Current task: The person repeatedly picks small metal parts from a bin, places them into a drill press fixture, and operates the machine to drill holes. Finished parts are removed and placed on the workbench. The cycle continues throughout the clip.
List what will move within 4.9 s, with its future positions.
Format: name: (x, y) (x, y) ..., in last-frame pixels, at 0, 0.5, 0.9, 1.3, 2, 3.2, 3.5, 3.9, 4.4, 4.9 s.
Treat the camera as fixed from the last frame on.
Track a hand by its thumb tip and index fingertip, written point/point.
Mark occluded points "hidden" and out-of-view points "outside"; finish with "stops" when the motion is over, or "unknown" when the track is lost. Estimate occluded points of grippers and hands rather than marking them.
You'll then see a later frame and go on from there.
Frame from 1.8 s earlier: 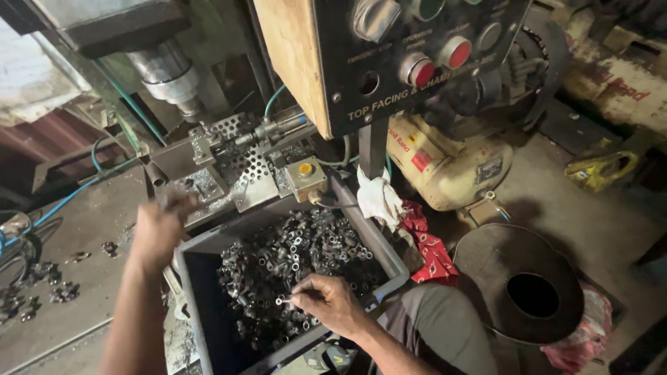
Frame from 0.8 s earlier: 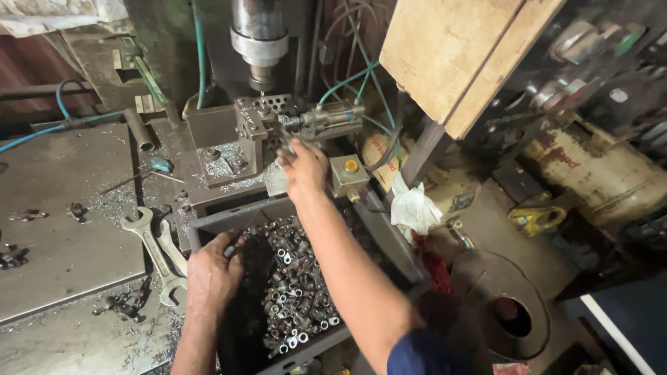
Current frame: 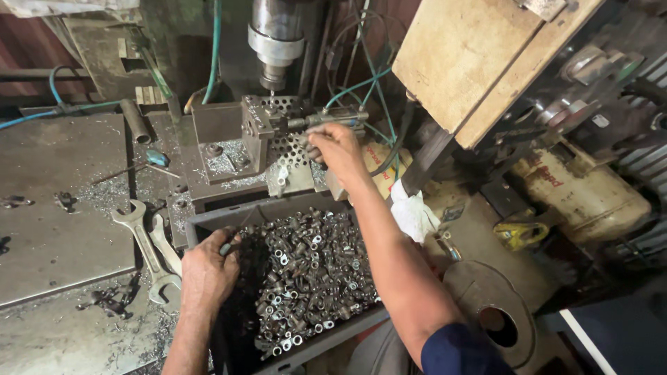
T-handle hex key: (227, 247) (226, 248) (226, 248) (225, 246) (180, 260) (105, 312) (106, 304) (109, 306) (89, 334) (256, 308)
small metal eyelet part: (312, 149) (280, 133) (273, 122) stops
left hand: (235, 243)/(232, 231) (234, 244)/(231, 230) (235, 243)/(232, 229) (232, 242)/(229, 229) (195, 249)/(190, 237) (128, 313)/(125, 313) (144, 304)/(133, 304) (131, 305)/(124, 307) (112, 320)/(101, 316) (272, 305)/(267, 293)
right hand: (310, 138)/(306, 134) (287, 130)/(288, 130) (288, 145)/(287, 133) (346, 177)/(350, 166) (325, 287)/(328, 265) (318, 295)/(318, 277) (317, 294)/(317, 278) (318, 294)/(318, 277) (317, 291)/(318, 272) (316, 292)/(317, 260)

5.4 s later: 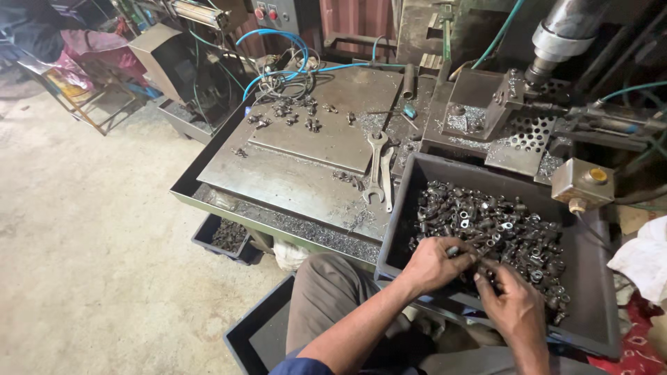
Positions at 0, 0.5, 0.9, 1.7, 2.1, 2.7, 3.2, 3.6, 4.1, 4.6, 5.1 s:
T-handle hex key: (454, 251) (455, 256) (458, 259) (493, 106) (458, 137) (412, 177) (430, 194) (432, 195) (433, 194) (431, 189) (371, 186)
small metal eyelet part: hidden (536, 266) (538, 277) (522, 259) (512, 258) (508, 260) (521, 165) (540, 118) (539, 99) stops
left hand: (471, 259)/(470, 252) (464, 259)/(468, 241) (464, 266)/(470, 249) (494, 110)/(497, 106) (500, 104)/(491, 108) (431, 180)/(430, 173) (432, 197)/(438, 182) (437, 195)/(442, 183) (434, 195)/(441, 181) (435, 193)/(442, 174) (385, 180)/(386, 172)
right hand: (479, 279)/(487, 263) (520, 277)/(532, 268) (516, 275)/(531, 268) (499, 271)/(502, 265) (490, 270)/(490, 267) (491, 275)/(491, 270) (530, 172)/(523, 169) (549, 122)/(554, 122) (538, 132)/(551, 121) (586, 186)/(613, 171) (499, 281)/(519, 262)

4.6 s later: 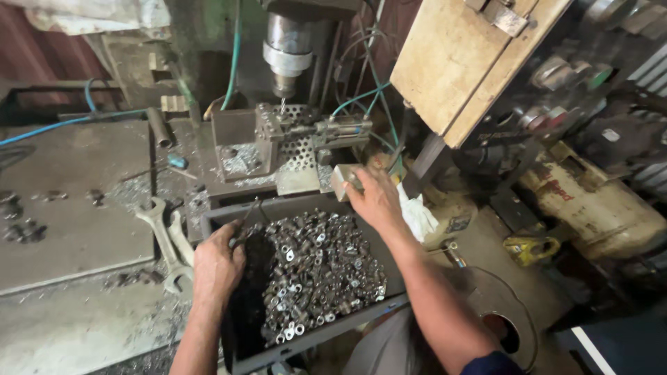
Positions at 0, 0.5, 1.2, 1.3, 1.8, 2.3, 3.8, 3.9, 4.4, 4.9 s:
T-handle hex key: (233, 241) (160, 271) (105, 302) (98, 313) (153, 303) (290, 302) (242, 219) (242, 176) hidden hidden
small metal eyelet part: hidden hidden hidden hidden hidden (329, 291) (378, 244) stops
left hand: (239, 243)/(237, 221) (175, 256)/(171, 245) (118, 314)/(118, 305) (121, 325)/(112, 311) (176, 292)/(168, 280) (306, 297)/(306, 286) (258, 213)/(258, 207) (256, 171)/(252, 166) (256, 147)/(249, 149) (256, 146)/(249, 147)
right hand: (346, 184)/(355, 167) (331, 291)/(335, 265) (327, 292)/(332, 273) (327, 292)/(330, 272) (321, 296)/(325, 272) (321, 305)/(319, 284) (373, 254)/(374, 247) stops

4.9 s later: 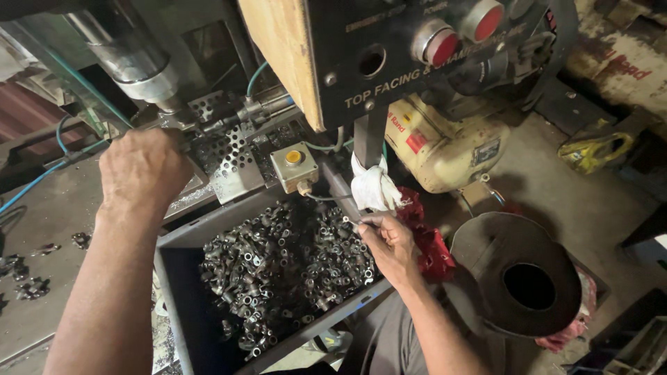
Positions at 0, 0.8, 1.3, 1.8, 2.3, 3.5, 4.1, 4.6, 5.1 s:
T-handle hex key: hidden hidden (176, 244) (201, 265) (201, 265) (129, 328) (136, 325) (279, 288) (284, 290)
small metal eyelet part: (352, 222) (352, 220) (354, 220) (229, 161) (220, 125) (189, 127) stops
left hand: (171, 153)/(168, 156) (181, 149)/(179, 145) (196, 235)/(193, 229) (206, 263)/(206, 245) (207, 257)/(207, 244) (135, 308)/(132, 305) (149, 306)/(139, 306) (295, 277)/(286, 264) (300, 277)/(295, 267)
right hand: (362, 229)/(361, 222) (365, 226)/(364, 218) (367, 224)/(365, 218) (250, 152)/(252, 148) (234, 121)/(236, 120) (300, 288)/(299, 267) (296, 291)/(296, 271) (309, 286)/(303, 250) (308, 278)/(304, 257)

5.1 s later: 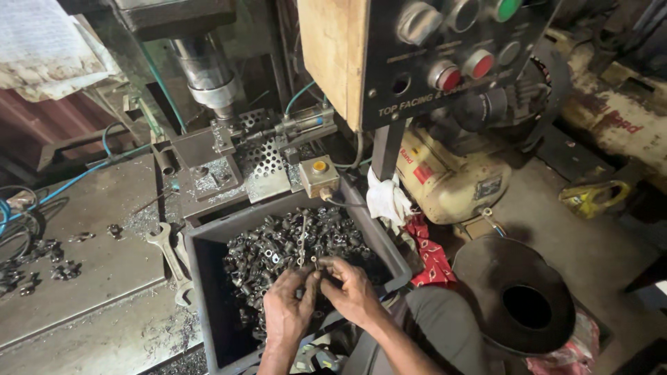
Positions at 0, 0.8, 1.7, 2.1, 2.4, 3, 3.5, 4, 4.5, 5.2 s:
T-handle hex key: (300, 286) (242, 303) (202, 216) hidden hidden hidden hidden (205, 217) (213, 257) (218, 256)
small metal eyelet part: (316, 264) (339, 239) (373, 220) (367, 219) (367, 220) (367, 221) (366, 221) (369, 219) (312, 201) (257, 141)
left hand: (316, 276)/(311, 267) (249, 310)/(246, 280) (215, 206)/(215, 196) (213, 161)/(211, 163) (218, 156)/(215, 160) (219, 153)/(219, 155) (221, 155)/(221, 156) (222, 213)/(224, 208) (226, 244)/(223, 238) (229, 242)/(227, 234)
right hand: (321, 281)/(318, 262) (343, 252)/(345, 229) (378, 230)/(380, 225) (376, 233)/(377, 228) (375, 235)/(376, 229) (375, 235)/(376, 229) (375, 235)/(376, 230) (378, 233)/(379, 227) (330, 208)/(326, 199) (262, 146)/(266, 138)

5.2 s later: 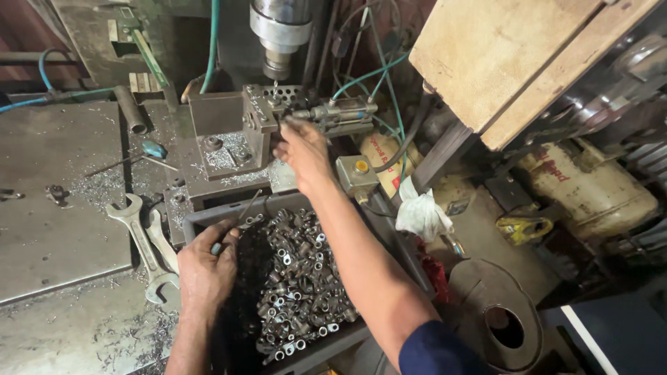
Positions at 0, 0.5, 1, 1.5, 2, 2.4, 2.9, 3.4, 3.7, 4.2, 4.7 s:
T-handle hex key: (218, 247) (219, 246) (218, 243) (215, 243) (218, 239) (204, 245) (128, 278) (143, 314) stops
small metal eyelet part: (281, 121) (281, 107) (281, 107) (281, 107) (281, 107) (281, 107) hidden hidden hidden hidden hidden
bunch of dark metal parts: hidden hidden outside outside outside outside outside outside outside outside (8, 338)
left hand: (234, 232)/(229, 221) (234, 231)/(229, 221) (235, 226)/(230, 214) (235, 227)/(234, 214) (239, 224)/(236, 211) (225, 226)/(222, 212) (174, 291)/(144, 273) outside outside outside (15, 346)/(2, 341)
right hand: (281, 127)/(284, 119) (354, 179)/(365, 151) (324, 290)/(332, 256) (328, 292)/(328, 274) (332, 286)/(333, 269) (298, 307)/(299, 282) (316, 300)/(316, 278) (341, 301)/(339, 285) (358, 301)/(354, 282) (359, 305)/(360, 289) (322, 323)/(321, 301)

